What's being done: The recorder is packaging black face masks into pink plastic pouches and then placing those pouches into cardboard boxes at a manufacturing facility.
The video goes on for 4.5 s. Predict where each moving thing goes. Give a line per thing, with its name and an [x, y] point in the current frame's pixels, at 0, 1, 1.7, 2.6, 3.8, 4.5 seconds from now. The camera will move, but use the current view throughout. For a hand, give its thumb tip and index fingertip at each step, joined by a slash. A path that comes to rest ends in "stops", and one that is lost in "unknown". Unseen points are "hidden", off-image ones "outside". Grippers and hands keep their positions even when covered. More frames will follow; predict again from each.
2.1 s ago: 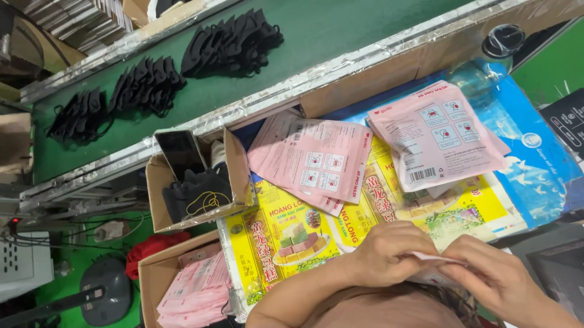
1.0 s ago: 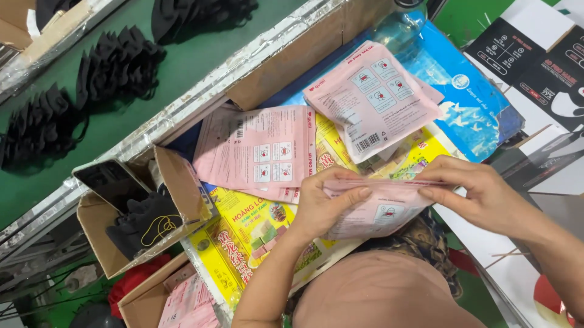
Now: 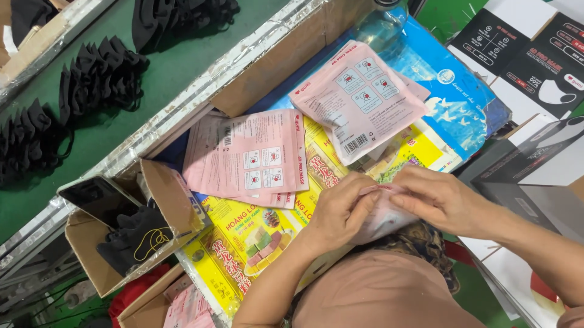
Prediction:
pink mask pouch: [383, 216] [396, 206] [356, 95] [436, 188] [576, 216] hidden
stack of filled pink pouches: [360, 102] [360, 102] [351, 105] [445, 150] outside outside
black and white cardboard box: [538, 178] [538, 178] [538, 178] [538, 178] outside outside
left hand: [376, 196]/[379, 186] [361, 189]/[360, 182] [341, 101]/[333, 98] [399, 209]/[392, 168] [556, 231]/[550, 215] [559, 251]/outside
right hand: [395, 201]/[388, 190] [434, 207]/[433, 197] [368, 97]/[379, 71] [415, 225]/[420, 175] outside [491, 166]/[501, 154]

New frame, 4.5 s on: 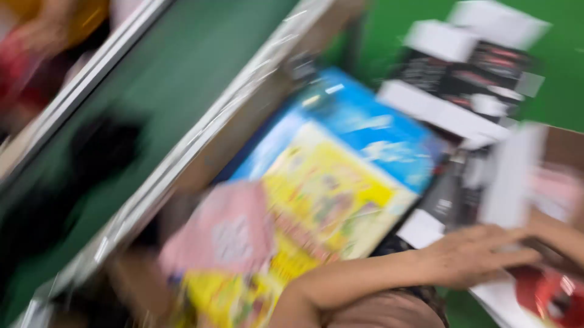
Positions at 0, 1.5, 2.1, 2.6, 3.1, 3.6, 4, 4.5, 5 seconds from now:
bundle of black masks: hidden [272, 281] [281, 279] [322, 304] [292, 291] outside [317, 224] [274, 257] [276, 281]
pink mask pouch: hidden hidden hidden hidden hidden [202, 251] [216, 257] [221, 254] [220, 279]
black and white cardboard box: [529, 182] [373, 304] stops
left hand: [492, 275]/[517, 256] [307, 263]/[299, 217] [275, 285]/[288, 240] [289, 297]/[309, 261] [321, 272]/[301, 245] [325, 299]/[329, 274] [271, 251]/[262, 245] [263, 254]/[257, 259] [262, 285]/[255, 289]
right hand: [433, 196]/[439, 183] [325, 254]/[310, 211] [330, 267]/[320, 232] [343, 271]/[328, 231] [338, 262]/[327, 241] [340, 276]/[317, 241] [323, 207]/[316, 198] [296, 238]/[286, 217] [295, 255]/[287, 244]

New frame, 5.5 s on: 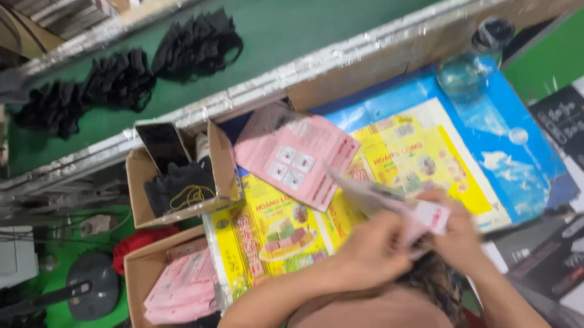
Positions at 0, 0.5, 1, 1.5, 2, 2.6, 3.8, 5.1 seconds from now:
bundle of black masks: [198, 46] [198, 46] [198, 46] [198, 46] [292, 4] [421, 140] [380, 210] [385, 228]
pink mask pouch: [394, 208] [417, 239] [421, 257] [413, 216] [456, 145] [451, 118] stops
left hand: [407, 254]/[401, 237] [417, 229]/[418, 211] [419, 237]/[420, 226] [371, 179]/[372, 178] [305, 35]/outside [382, 134]/[409, 103] [370, 229]/[368, 186] [371, 227]/[378, 198]
right hand: [409, 246]/[398, 214] [447, 226]/[440, 205] [436, 253]/[437, 250] [464, 236]/[460, 225] [474, 155]/[522, 129] [425, 161]/[462, 114] [388, 205]/[386, 183] [389, 221]/[390, 199]

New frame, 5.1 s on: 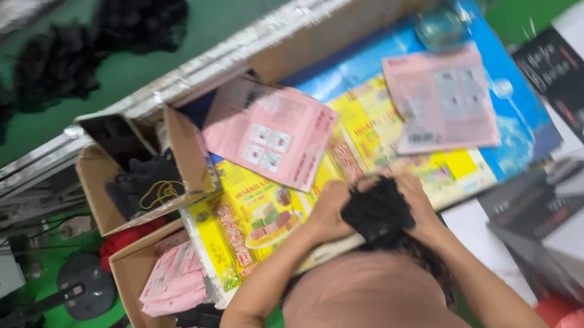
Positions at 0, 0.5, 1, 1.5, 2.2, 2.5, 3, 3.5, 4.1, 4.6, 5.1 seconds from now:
bundle of black masks: [378, 211] [394, 144] [369, 140] [361, 166] hidden hidden hidden hidden hidden hidden hidden
bundle of black masks: [141, 20] [141, 20] [141, 20] [141, 20] [141, 20] [141, 20] [141, 20] [141, 20] [141, 20] outside outside
pink mask pouch: [269, 132] [277, 126] [271, 128] [273, 160] [406, 226] [393, 230] [404, 238] [401, 198] [396, 136] [442, 93] [455, 79]
left hand: [364, 220]/[370, 189] [311, 164]/[304, 151] [310, 157]/[306, 150] [324, 176]/[320, 172] [403, 248]/[389, 185] [391, 220]/[392, 208] [401, 226]/[400, 218] [354, 146]/[355, 149] [359, 108]/[349, 106] outside [330, 9]/outside
right hand: [381, 208]/[383, 187] [368, 170]/[367, 148] [347, 167]/[347, 149] [344, 185]/[340, 172] [384, 229]/[373, 207] [416, 216]/[415, 202] [412, 232]/[413, 230] [458, 187]/[450, 177] [419, 164]/[426, 138] [458, 87]/[510, 55] [491, 32]/outside

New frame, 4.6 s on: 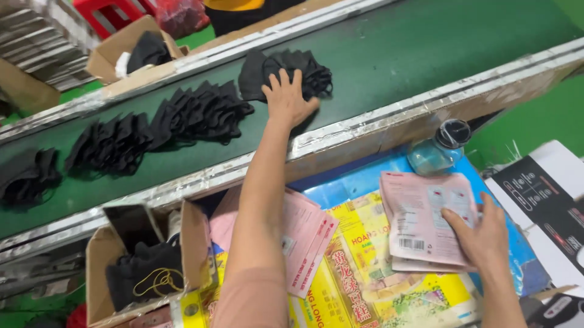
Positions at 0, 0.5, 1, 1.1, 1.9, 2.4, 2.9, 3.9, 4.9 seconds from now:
bundle of black masks: [285, 75] [365, 157] [354, 311] [360, 293] [401, 324] [393, 316] outside [364, 297] [366, 300]
pink mask pouch: [431, 219] [441, 225] stops
pink mask pouch: hidden hidden hidden hidden [282, 231] [282, 231] [282, 231] [283, 228] [294, 263]
left hand: [313, 104]/[294, 65] [336, 164]/[347, 134] [350, 326]/[330, 261] [339, 321]/[329, 262] [319, 296]/[346, 295] outside/[348, 273] outside/[375, 302] [317, 266]/[312, 255] [338, 310]/[330, 300]
right hand: [444, 216]/[486, 196] [460, 215]/[483, 128] [366, 316]/[366, 271] [374, 316]/[379, 272] [410, 309]/[397, 287] outside/[402, 288] outside/[396, 295] [368, 305]/[369, 285] [354, 297]/[353, 283]

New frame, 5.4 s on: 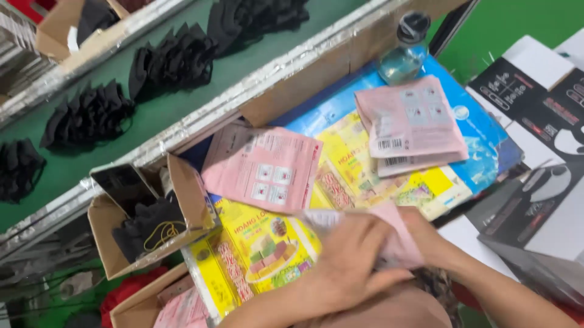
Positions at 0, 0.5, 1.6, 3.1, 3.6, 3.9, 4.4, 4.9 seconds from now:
bundle of black masks: [258, 20] hidden hidden outside [357, 189] [373, 206] [351, 200] [399, 211]
pink mask pouch: [379, 235] [371, 228] [379, 152] [391, 90] stops
left hand: [400, 259]/[385, 219] [373, 220]/[364, 216] [344, 126]/[340, 120] outside [329, 229]/[321, 154] [326, 223]/[306, 169] [340, 227]/[326, 185] [334, 236]/[337, 208]
right hand: [375, 237]/[367, 224] [386, 229]/[389, 221] [418, 169]/[419, 141] [472, 160]/[506, 131] [365, 197]/[360, 151] [370, 224]/[364, 183] [368, 214]/[365, 193] [380, 213]/[375, 197]

